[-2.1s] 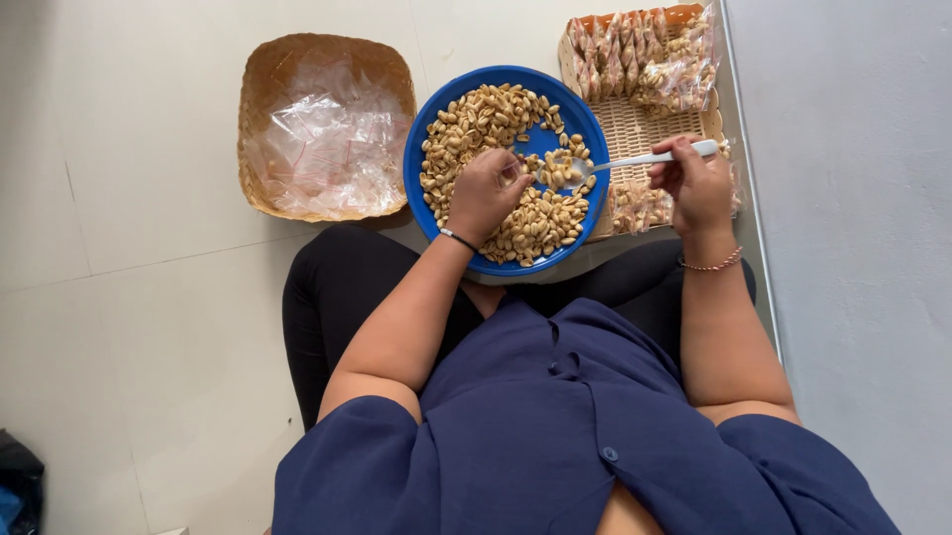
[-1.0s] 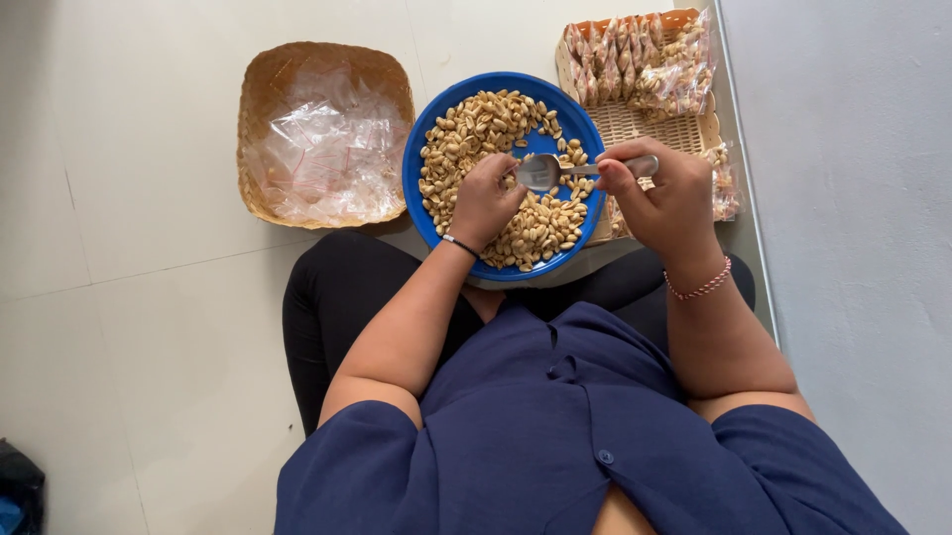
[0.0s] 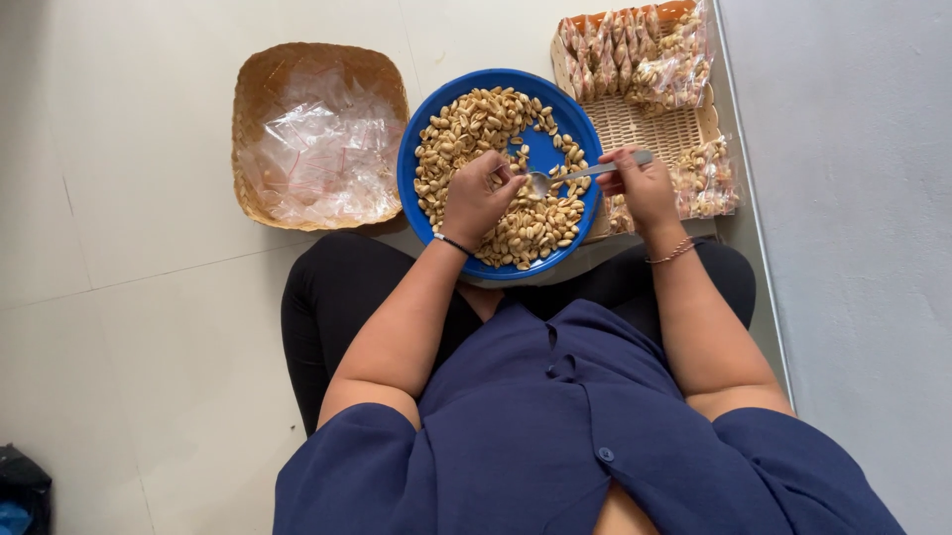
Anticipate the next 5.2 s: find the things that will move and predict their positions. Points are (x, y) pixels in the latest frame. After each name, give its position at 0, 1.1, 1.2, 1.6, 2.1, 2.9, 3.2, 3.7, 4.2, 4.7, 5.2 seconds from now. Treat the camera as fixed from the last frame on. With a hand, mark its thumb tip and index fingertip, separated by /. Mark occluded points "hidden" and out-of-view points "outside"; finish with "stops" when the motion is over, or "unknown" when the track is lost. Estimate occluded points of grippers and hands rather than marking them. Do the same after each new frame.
metal spoon: (585, 172) (583, 168) (569, 176) (562, 183) (603, 152) (569, 189) (570, 189) (586, 193) stops
small clear plastic bag: (509, 177) (514, 174) (510, 175) (508, 178) (513, 173) (511, 184) (515, 184) (530, 194) (536, 192) (545, 180) (536, 187)
left hand: (525, 179)/(507, 181) (523, 185)/(515, 173) (522, 185)/(514, 172) (526, 178)/(516, 173) (530, 181)/(516, 173) (519, 171)/(533, 169) (524, 175)/(544, 157) (552, 200)/(551, 174) (546, 193)/(540, 172) stops
right hand: (625, 146)/(608, 158) (603, 161)/(594, 164) (592, 166)/(585, 171) (590, 178)/(581, 181) (654, 137)/(633, 143) (601, 195)/(601, 178) (589, 189)/(593, 172) (537, 209)/(535, 184) (545, 195)/(540, 178) (554, 176)/(555, 176) (546, 184)/(548, 176)

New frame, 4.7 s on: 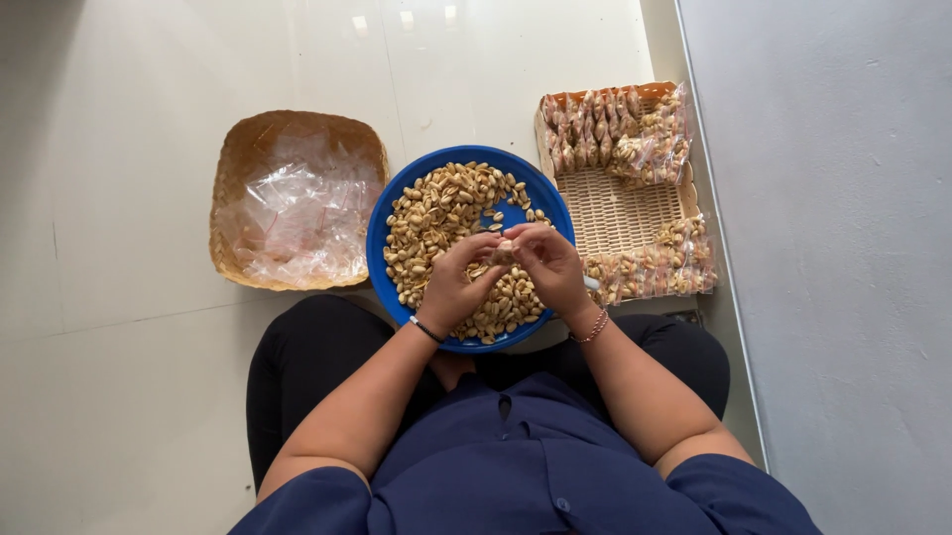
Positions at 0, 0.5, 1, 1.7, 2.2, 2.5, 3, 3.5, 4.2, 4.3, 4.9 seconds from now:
small clear plastic bag: (503, 251) (490, 258) (487, 267) (483, 267) (483, 260) (479, 265) (503, 251) (682, 227) (660, 242) stops
left hand: (507, 268)/(501, 243) (505, 268)/(500, 246) (504, 278)/(498, 259) (501, 282)/(491, 264) (489, 268)/(487, 255) (499, 291)/(494, 239) (503, 277)/(493, 232) (455, 224)/(451, 208) (297, 192)/(298, 183) (309, 196)/(306, 186) (341, 206)/(346, 202)
right hand: (509, 248)/(510, 249) (500, 255)/(503, 248) (498, 256)/(500, 256) (503, 256)/(504, 256) (521, 257)/(500, 238) (503, 263)/(497, 262) (520, 240)/(521, 242) (701, 219)/(698, 225) (704, 218)/(708, 207) (702, 210)/(704, 201) (676, 195)/(673, 191)

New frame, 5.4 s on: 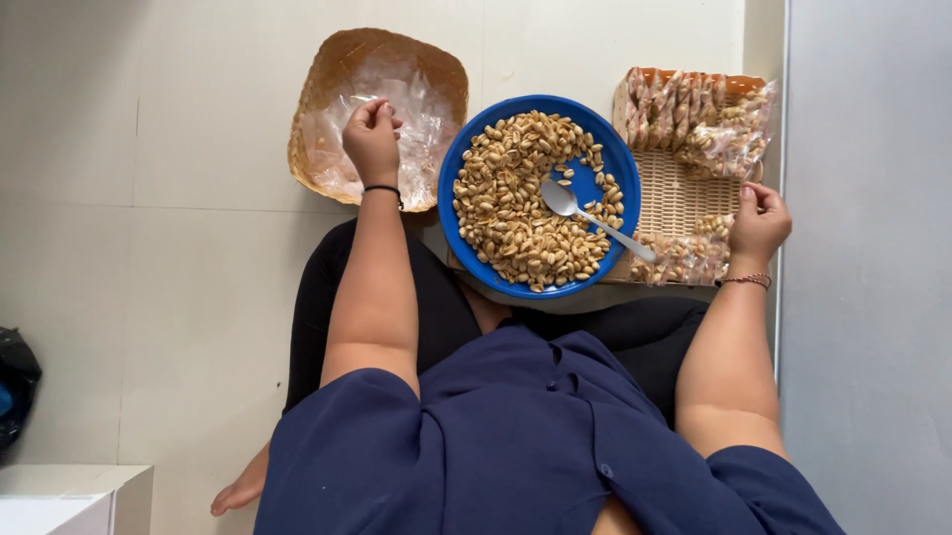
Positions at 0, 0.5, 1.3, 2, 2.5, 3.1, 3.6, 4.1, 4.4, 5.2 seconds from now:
small clear plastic bag: (388, 119) (406, 128) (505, 133) (564, 197) (567, 200) (566, 206) stops
left hand: (387, 109)/(389, 102) (403, 139)/(398, 144) (501, 156)/(491, 156) (585, 229)/(580, 232) (584, 235)/(573, 235) (577, 239)/(578, 236) (582, 248)/(580, 237) (569, 235)/(566, 241) (565, 231)/(553, 235) (558, 239)/(579, 210)
right hand: (748, 190)/(746, 185) (730, 185)/(727, 179) (610, 209)/(608, 199) (587, 221)/(585, 218) (587, 221)/(580, 219) (582, 224)/(582, 235) (581, 228)/(585, 240) (579, 229)/(583, 241) (576, 228)/(585, 227) (560, 239)/(564, 242)

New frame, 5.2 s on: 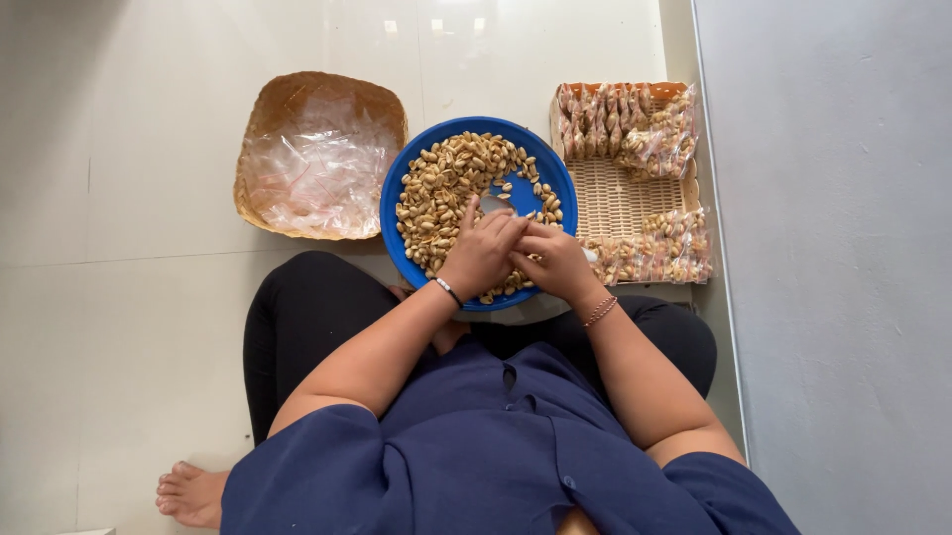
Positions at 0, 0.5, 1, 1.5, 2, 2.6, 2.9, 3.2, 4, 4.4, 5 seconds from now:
metal spoon: (535, 230) (535, 230) (536, 229) (569, 219) (518, 210) (589, 208) (573, 201) (560, 198) (543, 199) (522, 206) (587, 197)
small clear plastic bag: (504, 218) (503, 218) (449, 200) (442, 197) (448, 196) (475, 207) (487, 213) (488, 213) (493, 213) (487, 212) (473, 205)
left hand: (509, 252)/(524, 221) (513, 242)/(504, 237) (478, 194)/(458, 199) (475, 188)/(454, 195) (478, 191)/(459, 196) (496, 207)/(476, 208) (500, 218)/(486, 214) (495, 222)/(490, 209) (501, 225)/(491, 208) (507, 221)/(493, 206) (495, 207)/(477, 207)
right hand: (504, 250)/(508, 253) (514, 246)/(508, 235) (566, 262)/(582, 243) (623, 215)/(625, 214) (575, 202)/(552, 209) (699, 191)/(656, 204) (663, 169)/(626, 193) (637, 161)/(604, 189) (605, 166)/(584, 194) (576, 196)/(565, 205) (676, 179)/(646, 200)

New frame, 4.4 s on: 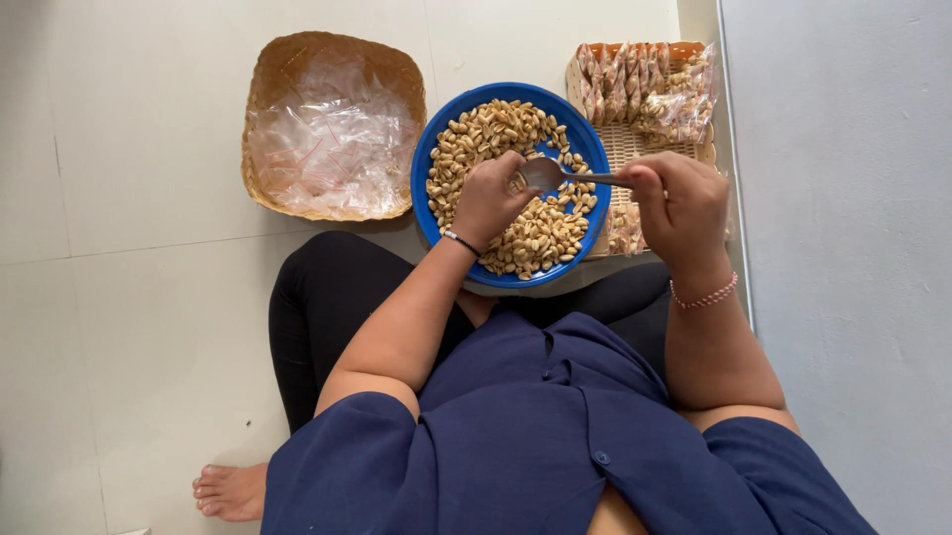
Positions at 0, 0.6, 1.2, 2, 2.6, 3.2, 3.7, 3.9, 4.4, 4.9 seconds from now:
metal spoon: (586, 177) (642, 164) (560, 191) (610, 170) (601, 179) (579, 187) (604, 180) (613, 172) (575, 198) (589, 191)
small clear plastic bag: (516, 180) (506, 174) (509, 181) (523, 178) (524, 179) (517, 183) (519, 183) (521, 173) (515, 176) (542, 191)
left hand: (537, 189)/(523, 174) (530, 176)/(511, 175) (540, 185)/(518, 184) (526, 192)/(514, 182) (533, 195)/(522, 180) (532, 192)/(524, 178) (540, 192)/(528, 180) (534, 179)/(533, 160) (530, 176)/(537, 123) (560, 201)/(556, 149)
right hand: (639, 164)/(619, 174) (739, 143)/(698, 165) (622, 166)/(595, 179) (712, 133)/(668, 155) (663, 167)/(638, 178) (638, 193)/(619, 194) (685, 173)/(651, 181) (689, 164)/(659, 172) (620, 218)/(617, 205) (542, 200)/(545, 195)

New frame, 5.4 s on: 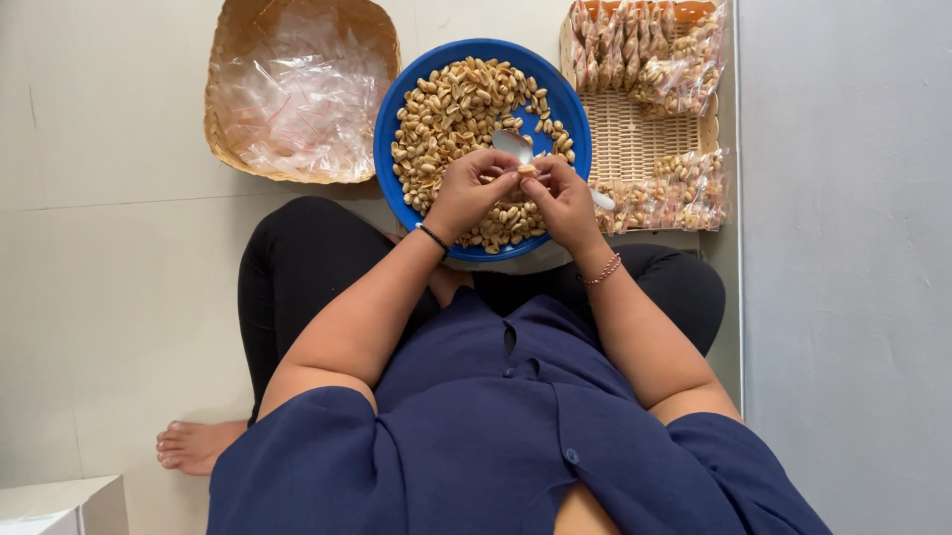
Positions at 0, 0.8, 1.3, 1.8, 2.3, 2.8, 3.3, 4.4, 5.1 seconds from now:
small clear plastic bag: (515, 178) (518, 177) (520, 183) (526, 171) (534, 175) (529, 172) (525, 182) (519, 171) (527, 185)
left hand: (519, 179)/(519, 167) (515, 173)/(518, 161) (523, 182)/(524, 173) (530, 193)/(522, 160) (530, 195)/(530, 178) (527, 192)/(526, 171) (526, 180)/(527, 175) (533, 181)/(525, 153) (528, 198)/(530, 156)
right hand: (521, 182)/(525, 171) (525, 177)/(526, 170) (528, 180)/(526, 178) (544, 171)/(546, 167) (535, 184)/(544, 175) (538, 184)/(542, 164) (530, 186)/(532, 175) (538, 179)/(537, 177) (535, 184)/(533, 170)

